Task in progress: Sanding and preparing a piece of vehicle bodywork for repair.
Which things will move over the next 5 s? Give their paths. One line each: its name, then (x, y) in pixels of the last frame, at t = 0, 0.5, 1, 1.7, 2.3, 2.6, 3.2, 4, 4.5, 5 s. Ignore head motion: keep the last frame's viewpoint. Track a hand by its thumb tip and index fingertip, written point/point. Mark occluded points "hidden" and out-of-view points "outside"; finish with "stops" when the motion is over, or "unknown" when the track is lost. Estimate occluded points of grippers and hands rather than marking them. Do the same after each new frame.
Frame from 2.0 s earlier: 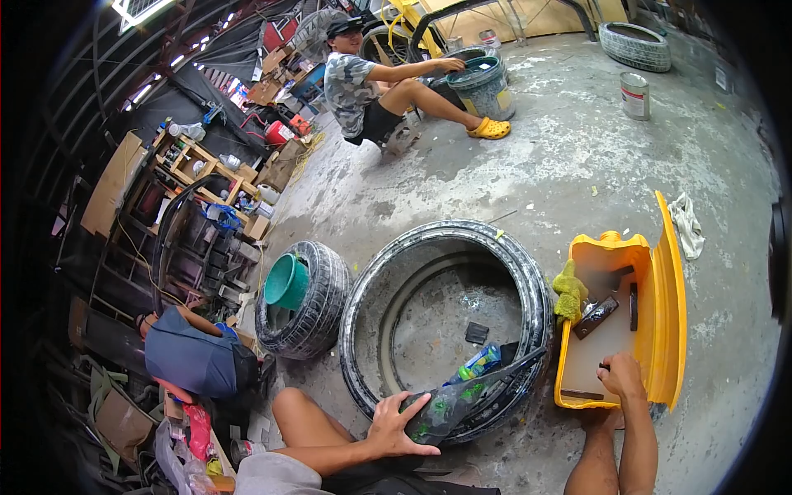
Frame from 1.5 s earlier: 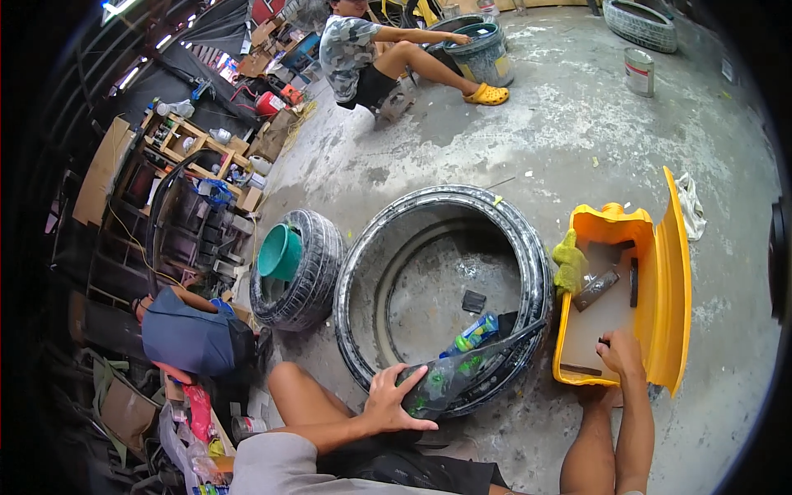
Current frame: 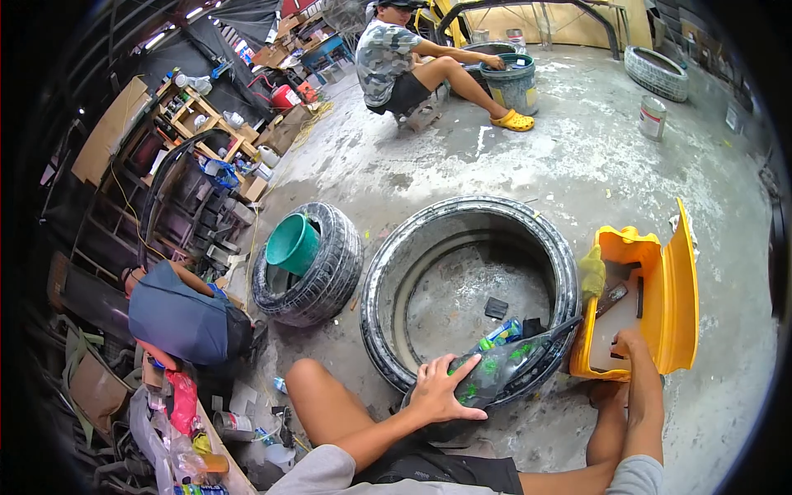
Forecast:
small black sanding block: hidden (605, 330) (597, 343) (588, 341) (586, 342) (574, 345) (536, 353) (561, 325) hidden hidden
right hand: (616, 350)/(621, 344) (605, 340)/(611, 337) (597, 351)/(601, 348) (584, 350)/(587, 345) (583, 350)/(585, 344) (597, 352)/(598, 346) (527, 360)/(532, 343) (549, 330)/(554, 321) (544, 328)/(551, 327) (570, 313)/(574, 314)

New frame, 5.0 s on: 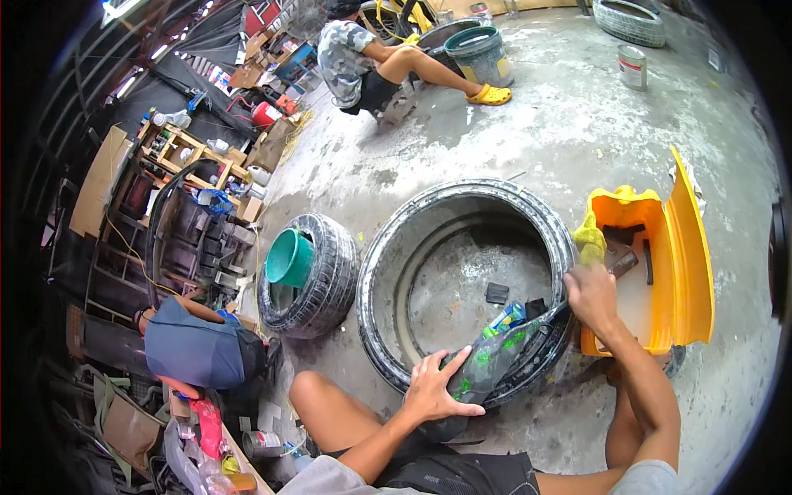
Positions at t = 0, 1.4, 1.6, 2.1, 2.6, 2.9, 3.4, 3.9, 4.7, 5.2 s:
small black sanding block: hidden hidden hidden (546, 302) (590, 274) (610, 261) (526, 313) (535, 299) (526, 301) (555, 327)
left hand: (481, 413)/(468, 348) (484, 410)/(465, 349) (485, 411)/(467, 350) (482, 411)/(463, 350) (481, 410)/(463, 347) (483, 411)/(463, 347) (478, 407)/(461, 342) (481, 405)/(464, 339) (478, 402)/(461, 337) (496, 401)/(478, 335)
right hand: (560, 286)/(566, 286) (553, 300)/(558, 288) (560, 291)/(565, 283) (548, 302)/(555, 293) (633, 300)/(633, 293) (607, 270)/(612, 259) (521, 327)/(519, 309) (528, 314)/(528, 296) (517, 321)/(518, 304) (537, 323)/(540, 308)

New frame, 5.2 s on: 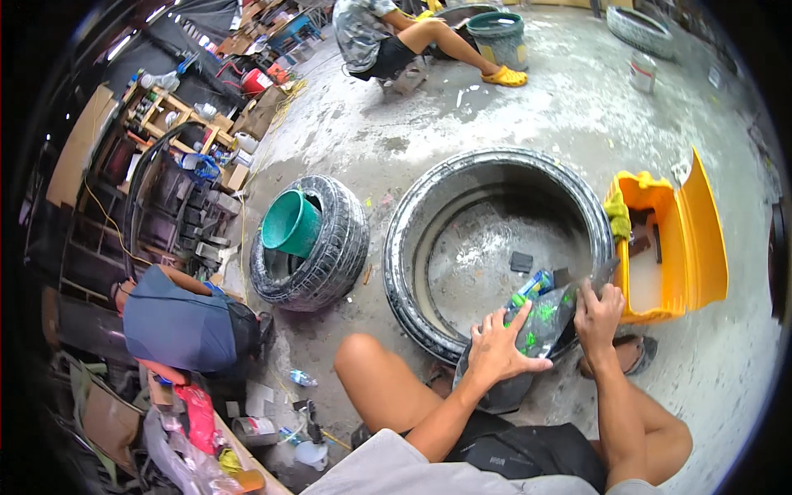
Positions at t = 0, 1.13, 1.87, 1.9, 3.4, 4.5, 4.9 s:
small black sanding block: (596, 292) hidden (627, 251) (627, 251) (602, 272) hidden hidden
left hand: (546, 365)/(526, 300) (556, 369)/(538, 302) (533, 378)/(509, 310) (538, 377)/(515, 309) (549, 368)/(523, 303) (545, 371)/(522, 305) (551, 369)/(528, 308)
right hand: (579, 288)/(584, 273) (594, 284)/(596, 268) (611, 270)/(612, 272) (621, 262)/(623, 262) (579, 276)/(586, 268) (578, 268)/(585, 258) (584, 274)/(591, 266)

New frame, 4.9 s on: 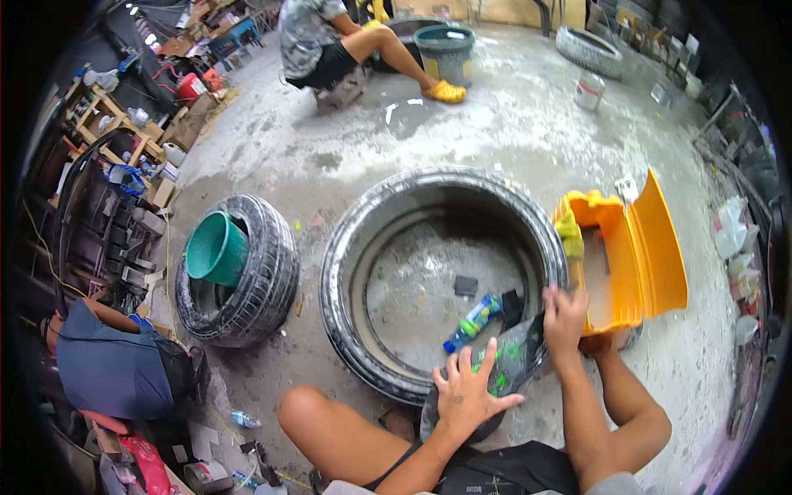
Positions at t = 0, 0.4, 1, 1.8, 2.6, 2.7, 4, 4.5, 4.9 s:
small black sanding block: hidden (567, 309) hidden hidden (565, 322) (554, 334) hidden (534, 323) (532, 353)
left hand: (519, 398)/(491, 341) (523, 399)/(499, 344) (523, 398)/(500, 342) (514, 401)/(494, 340) (525, 403)/(505, 343) (520, 402)/(498, 343) (508, 400)/(485, 339) (509, 391)/(483, 337) (494, 365)/(481, 338)
right hand: (545, 303)/(551, 295) (547, 312)/(555, 304) (550, 290)/(555, 286) (543, 286)/(549, 279) (560, 321)/(568, 307) (552, 323)/(560, 310) (573, 283)/(578, 273) (520, 322)/(537, 307) (519, 350)/(538, 338)

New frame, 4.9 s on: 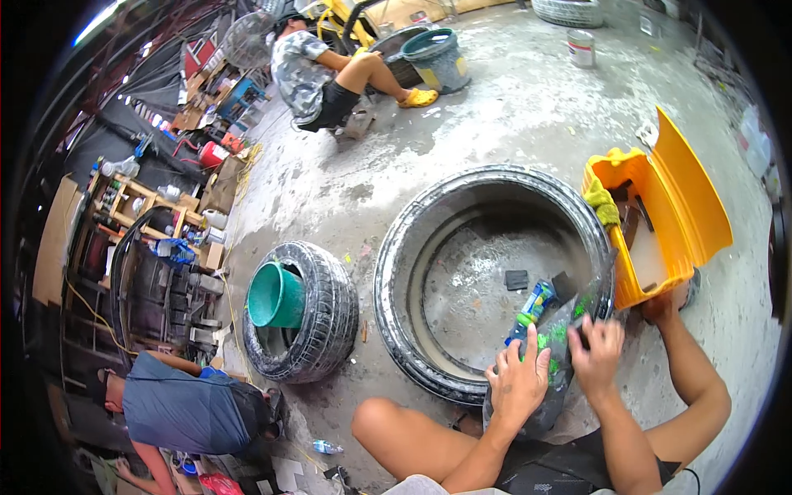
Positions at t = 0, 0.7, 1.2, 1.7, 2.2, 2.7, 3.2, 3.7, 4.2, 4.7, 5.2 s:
small black sanding block: (583, 334) (569, 358) (575, 316) (581, 295) (571, 335) (588, 278) (594, 303) (598, 327) (597, 293) (602, 267) (600, 304)
left hand: (548, 354)/(531, 331) (531, 344)/(519, 321) (538, 360)/(523, 334) (550, 360)/(534, 331) (543, 355)/(523, 329) (549, 359)/(534, 333) (545, 355)/(529, 332) (555, 363)/(536, 336) (554, 348)/(535, 323) (559, 359)/(540, 331) (555, 359)/(535, 332)
right hand: (570, 334)/(585, 318) (556, 356)/(573, 340) (566, 316)/(580, 300) (578, 295)/(588, 282) (564, 322)/(575, 308) (574, 274)/(587, 263) (607, 329)/(592, 292) (584, 319)/(593, 305) (582, 288)/(592, 277) (590, 267)/(597, 265) (585, 296)/(591, 293)

